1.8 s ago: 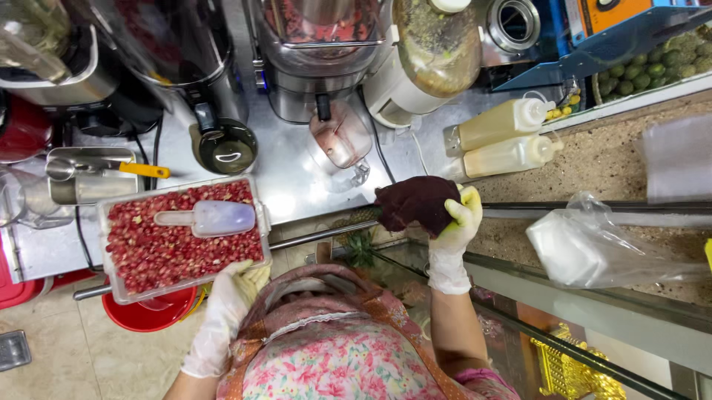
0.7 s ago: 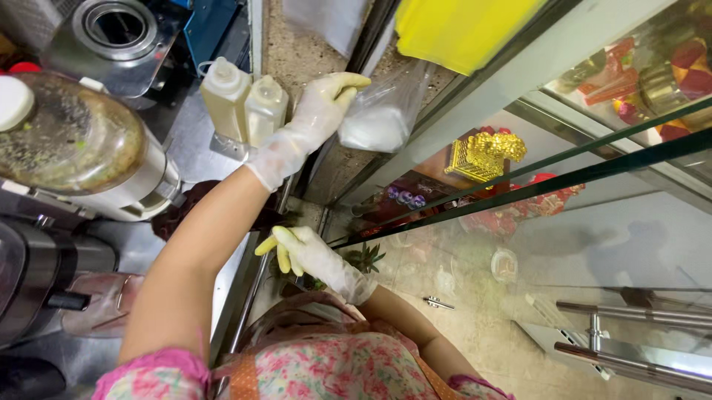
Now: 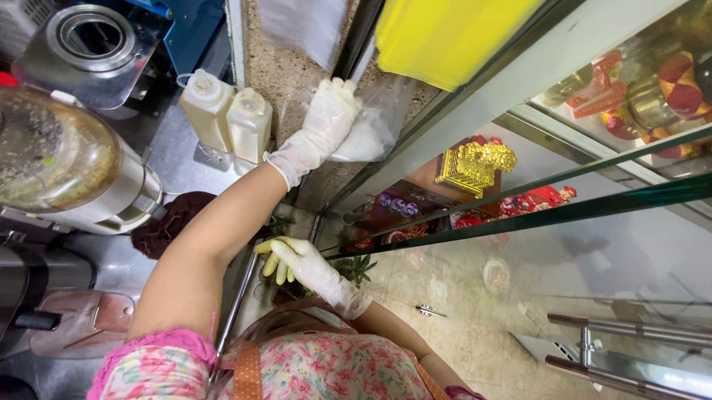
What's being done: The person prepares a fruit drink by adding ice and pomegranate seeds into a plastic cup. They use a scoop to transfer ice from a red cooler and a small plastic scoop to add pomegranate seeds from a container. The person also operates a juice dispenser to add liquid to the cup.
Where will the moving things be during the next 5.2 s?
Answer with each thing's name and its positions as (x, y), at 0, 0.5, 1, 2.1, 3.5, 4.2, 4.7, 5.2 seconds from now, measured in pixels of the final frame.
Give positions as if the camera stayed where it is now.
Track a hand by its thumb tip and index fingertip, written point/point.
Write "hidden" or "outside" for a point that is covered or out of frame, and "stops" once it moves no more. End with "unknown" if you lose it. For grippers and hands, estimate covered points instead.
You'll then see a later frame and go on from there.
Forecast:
clear disposable plastic glove: (367, 120) (179, 185) outside outside outside outside outside outside
left hand: (348, 108)/(355, 98) (138, 233)/(160, 230) outside outside outside outside outside outside
right hand: (275, 244)/(259, 250) (257, 157)/(197, 183) outside outside outside outside outside outside

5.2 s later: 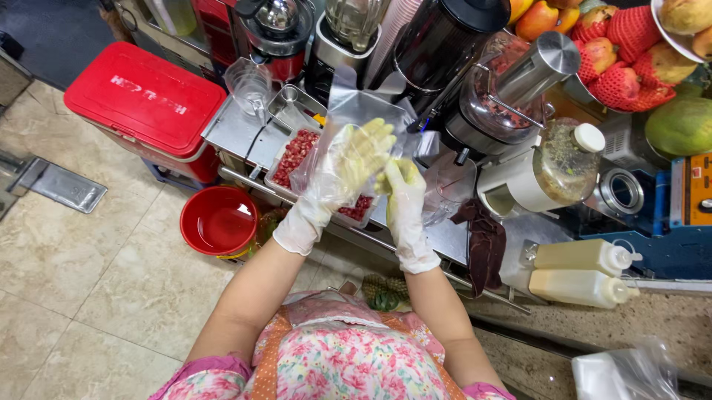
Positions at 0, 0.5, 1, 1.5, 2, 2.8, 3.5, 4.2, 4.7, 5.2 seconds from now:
clear disposable plastic glove: (358, 133) (370, 99) (363, 113) (296, 98) (277, 117) (550, 213) (628, 126) (631, 121) (538, 160) (646, 84)
clear juicer lid with steel chute: (506, 94) (506, 94) (506, 94) (506, 94) (506, 94) (506, 94) (506, 94) (506, 94) (693, 99) outside
black juicer pusher with steel cap: (555, 53) (555, 53) (555, 53) (555, 53) (555, 53) (555, 53) (555, 53) (555, 53) outside outside
metal juicer locking bar: (512, 111) (512, 111) (512, 111) (512, 111) (512, 111) (512, 111) (576, 184) (513, 232) (555, 217) (555, 217)
left hand: (339, 135)/(374, 128) (346, 127)/(364, 112) (309, 120)/(351, 115) (253, 123)/(297, 105) (231, 115)/(285, 99) (541, 173)/(586, 190) (665, 158)/(704, 103) (696, 102)/(702, 51) (568, 141)/(566, 105) (707, 40)/(664, 23)
right hand: (395, 160)/(391, 156) (347, 186)/(361, 161) (326, 182)/(332, 169) (284, 168)/(287, 163) (274, 195)/(280, 195) (486, 274)/(489, 271) (621, 181)/(564, 188) (514, 243)/(506, 227) (682, 114)/outside outside

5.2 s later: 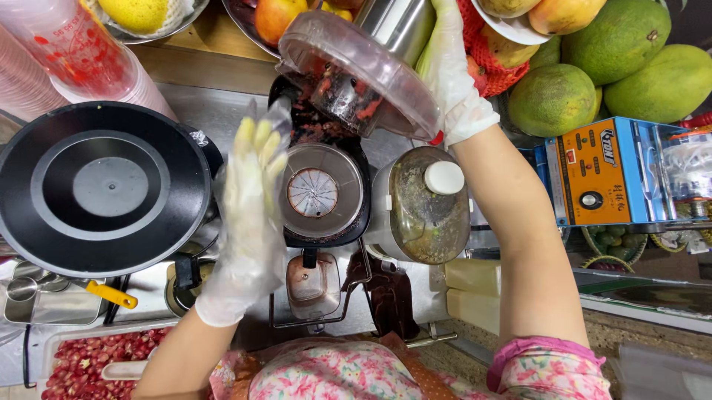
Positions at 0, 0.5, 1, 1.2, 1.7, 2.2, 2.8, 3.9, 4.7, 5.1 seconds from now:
clear disposable plastic glove: (254, 194) (335, 139) (309, 163) (310, 161) (298, 146) (291, 148) (264, 376) outside outside outside
clear juicer lid with steel chute: (362, 69) (368, 74) (369, 63) (368, 61) (368, 79) (366, 95) (334, 202) hidden hidden hidden
black juicer pusher with steel cap: (400, 17) (414, 13) (420, 9) (423, 7) (431, 17) (419, 29) (360, 149) hidden hidden hidden
left hand: (245, 152)/(246, 123) (373, 87)/(366, 16) (347, 150)/(349, 114) (349, 152)/(349, 130) (349, 119)/(344, 91) (315, 93)/(323, 81) (275, 329)/(279, 299) outside outside outside
right hand: outside (429, 0)/(401, 13) outside outside outside (448, 5)/outside (343, 203)/(378, 137) outside outside outside

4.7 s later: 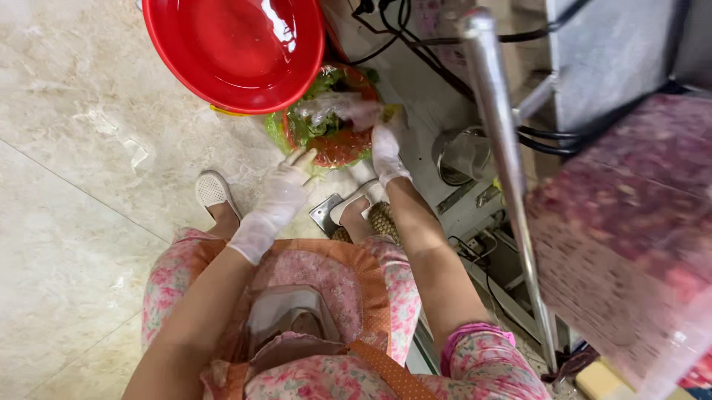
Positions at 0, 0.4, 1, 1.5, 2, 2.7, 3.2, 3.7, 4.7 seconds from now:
clear disposable plastic glove: (339, 111) (343, 133) (358, 50) stops
left hand: (322, 181)/(315, 151) (310, 175)/(312, 174) (278, 129)/(333, 90) (710, 245)/outside outside outside outside outside outside
right hand: (375, 117)/(377, 107) (337, 142)/(331, 127) (310, 216)/(309, 220) outside outside outside outside outside outside

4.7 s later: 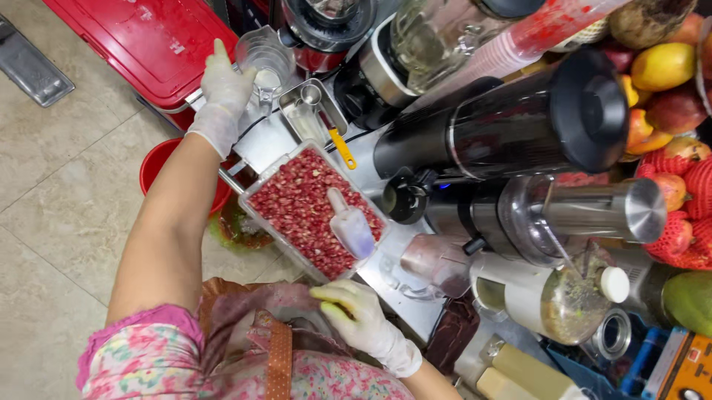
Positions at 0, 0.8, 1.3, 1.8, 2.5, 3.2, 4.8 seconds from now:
round clear measuring cup: (265, 61) (239, 139) (236, 134) (221, 147) (401, 289) hidden (448, 266)
small clear juice pitcher: (434, 262) (434, 262) (434, 262) (434, 262) (434, 262) (434, 262) (442, 213)
left hand: (254, 70)/(216, 41) (165, 158)/(147, 140) (132, 161)/(124, 148) (166, 90)/(164, 77) (468, 244)/(471, 231) (455, 161)/(450, 163) (460, 209)/(474, 175)
right hand: (324, 306)/(318, 290) (235, 143)/(244, 138) (234, 144)/(245, 142) (235, 176)/(240, 174) (427, 326)/(430, 319) (470, 253)/(470, 255) (444, 286)/(444, 291)

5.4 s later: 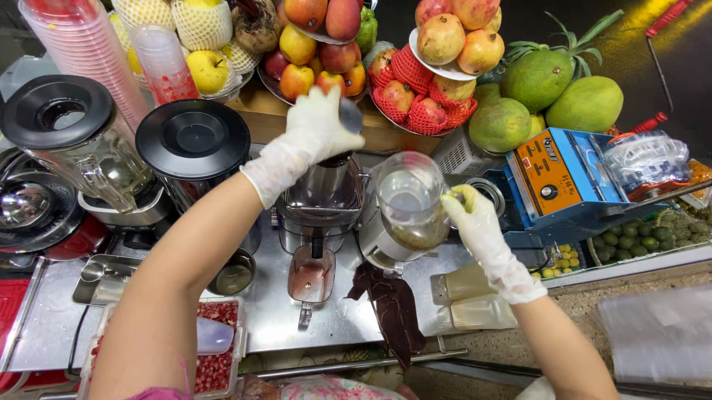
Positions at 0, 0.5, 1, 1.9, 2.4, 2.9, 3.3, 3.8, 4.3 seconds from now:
black juicer pusher with steel cap: (339, 120) (318, 239) (331, 251) (292, 289) (292, 289) (292, 289) (319, 292) (382, 302) (403, 315)
round clear measuring cup: (408, 191) (386, 127) (380, 105) (256, 212) outside (72, 303) (52, 301) hidden hidden
left hand: (363, 142)/(337, 80) (326, 261)/(321, 189) (344, 272)/(338, 223) (147, 354)/(114, 340) outside (62, 318)/(38, 308) (110, 321)/(86, 295) (302, 263)/(304, 266) (302, 245)/(310, 244)
right hand: (442, 199)/(443, 197) (409, 114)/(424, 113) (372, 95)/(389, 83) (283, 179)/(285, 181) outside/(52, 388) (239, 340)/(273, 292) (302, 307)/(341, 275) (427, 312)/(418, 303) (419, 327)/(413, 330)

